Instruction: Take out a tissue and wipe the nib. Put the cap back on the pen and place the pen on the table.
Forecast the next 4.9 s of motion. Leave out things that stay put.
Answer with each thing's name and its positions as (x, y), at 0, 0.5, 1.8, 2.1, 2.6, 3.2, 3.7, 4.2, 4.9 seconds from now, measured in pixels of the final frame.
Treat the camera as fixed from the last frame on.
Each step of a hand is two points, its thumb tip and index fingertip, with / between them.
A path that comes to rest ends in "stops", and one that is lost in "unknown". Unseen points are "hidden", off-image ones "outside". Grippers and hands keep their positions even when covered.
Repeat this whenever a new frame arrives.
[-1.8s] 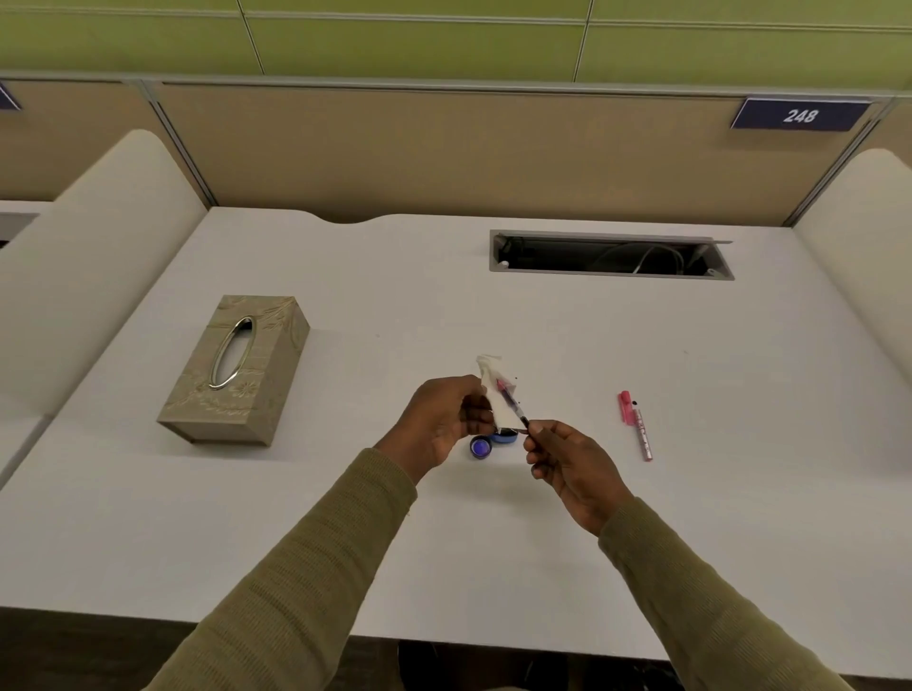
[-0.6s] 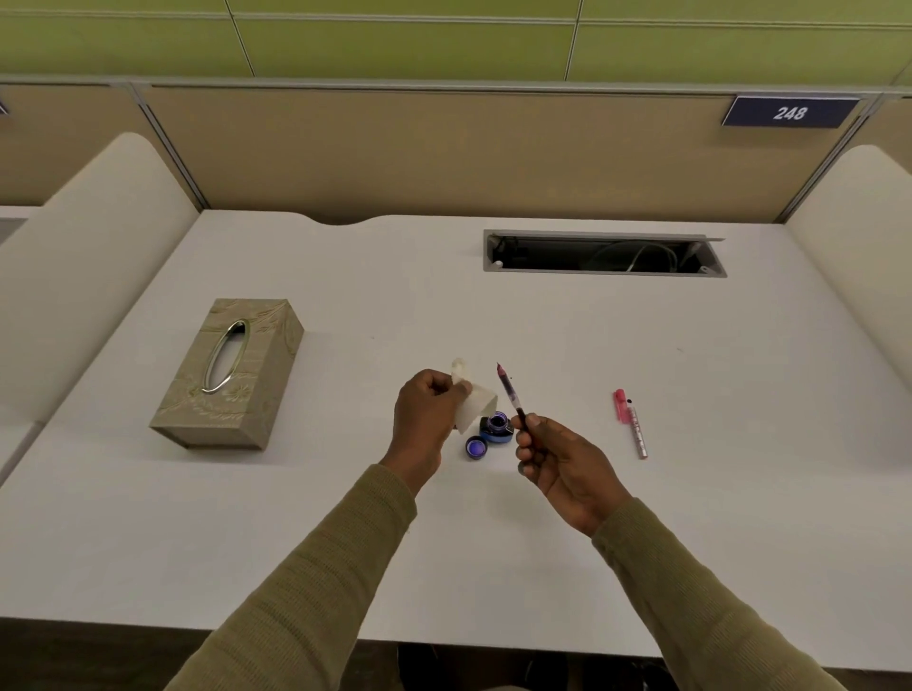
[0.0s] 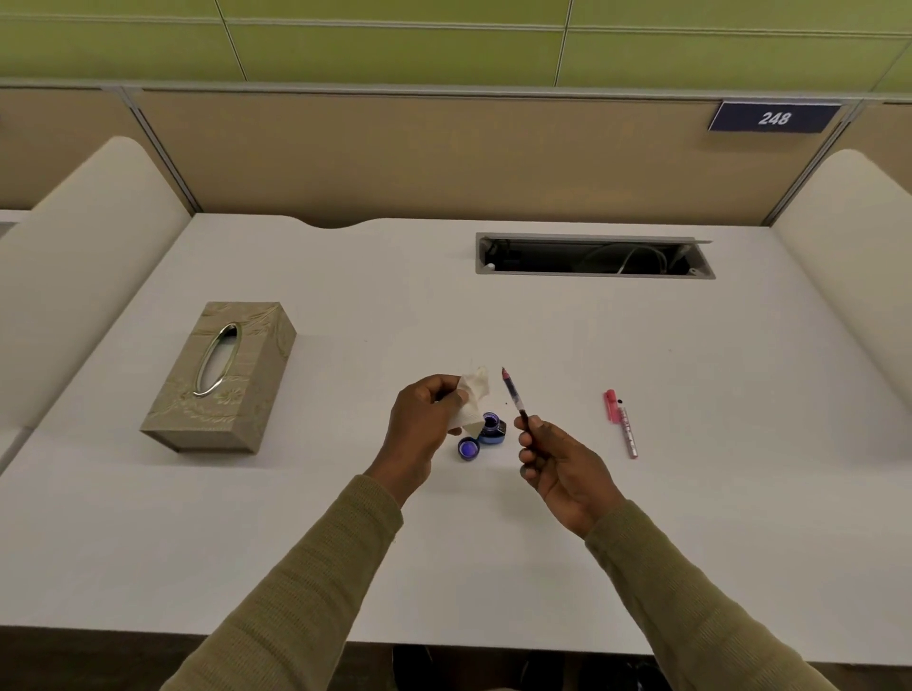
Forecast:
white tissue: (472, 399) (504, 429) hidden (566, 413) (548, 401) (532, 428) (518, 431) stops
fountain pen nib section with ink converter: (514, 396) (535, 391) (577, 399) (582, 385) (570, 372) (554, 377) (539, 376) stops
translucent pink pen barrel: (628, 432) (628, 432) (637, 424) (633, 435) (598, 438) (580, 435) (565, 430) (562, 423) (565, 422)
left hand: (459, 393)/(468, 389) (505, 384)/(502, 418) (579, 388)/(574, 397) (584, 375)/(581, 384) (569, 362)/(566, 369) (560, 383)/(556, 392) (544, 385)/(551, 396) stops
right hand: (529, 421)/(512, 424) (546, 417)/(526, 419) (638, 440)/(646, 440) (636, 451)/(635, 448) (602, 458)/(602, 450) (582, 451)/(582, 443) (558, 446)/(566, 441) (555, 432)/(555, 430) (560, 422)/(554, 427)

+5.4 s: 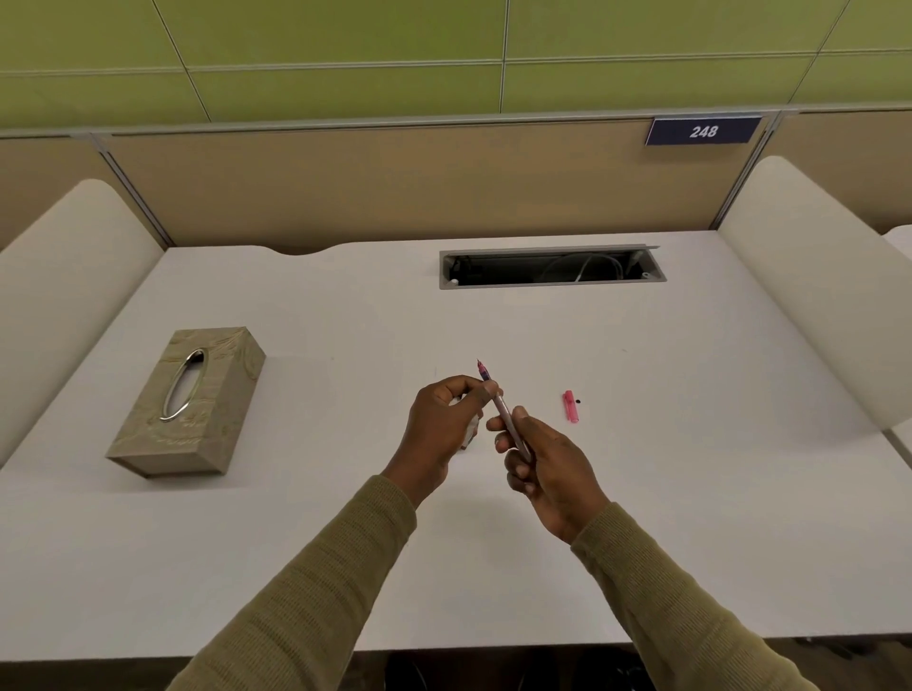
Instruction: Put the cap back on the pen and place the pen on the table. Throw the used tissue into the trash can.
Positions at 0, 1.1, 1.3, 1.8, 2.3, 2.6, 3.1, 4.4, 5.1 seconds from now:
white tissue: (470, 430) (475, 425) (479, 426) (504, 428) hidden hidden hidden (552, 463) (580, 487)
fountain pen nib section with ink converter: (484, 375) (489, 373) (492, 375) (514, 381) (554, 395) (584, 409) (572, 406) stops
translucent pink pen barrel: (510, 425) (513, 423) (512, 419) (532, 431) (570, 442) (592, 431) (580, 426) (582, 420) (586, 439)
left hand: (491, 383)/(497, 396) (495, 379)/(494, 398) (498, 380)/(495, 401) (523, 387)/(517, 409) (552, 402)/(555, 413) (559, 423)/(557, 436) (563, 441)/(560, 456) (545, 422)/(567, 448) (568, 471)/(578, 455)
right hand: (517, 410)/(488, 425) (514, 403)/(497, 418) (510, 409)/(503, 419) (532, 415)/(518, 429) (571, 420)/(563, 430) (592, 430)/(597, 437) (580, 426)/(587, 428) (587, 414)/(594, 420) (576, 500)/(578, 466)

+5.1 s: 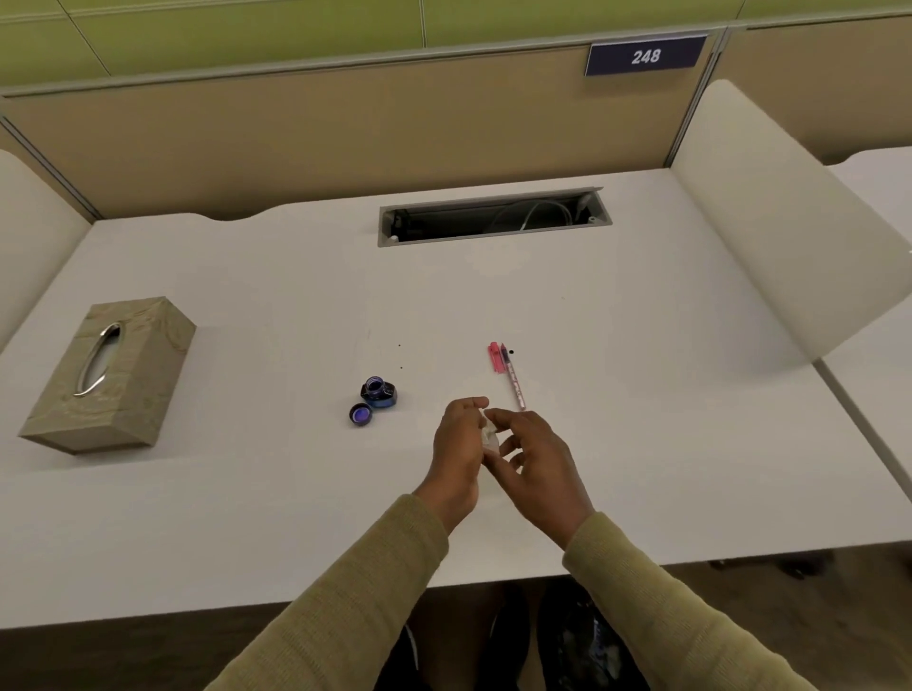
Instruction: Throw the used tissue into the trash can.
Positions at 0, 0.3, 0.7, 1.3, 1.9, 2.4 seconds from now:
white tissue: (489, 435) (504, 448) (525, 529) outside outside outside
left hand: (478, 419)/(491, 403) (484, 425)/(510, 417) (508, 511)/(534, 485) outside outside (608, 678)/(608, 662)
right hand: (481, 447)/(486, 414) (515, 451)/(513, 434) (531, 529)/(526, 516) outside outside outside

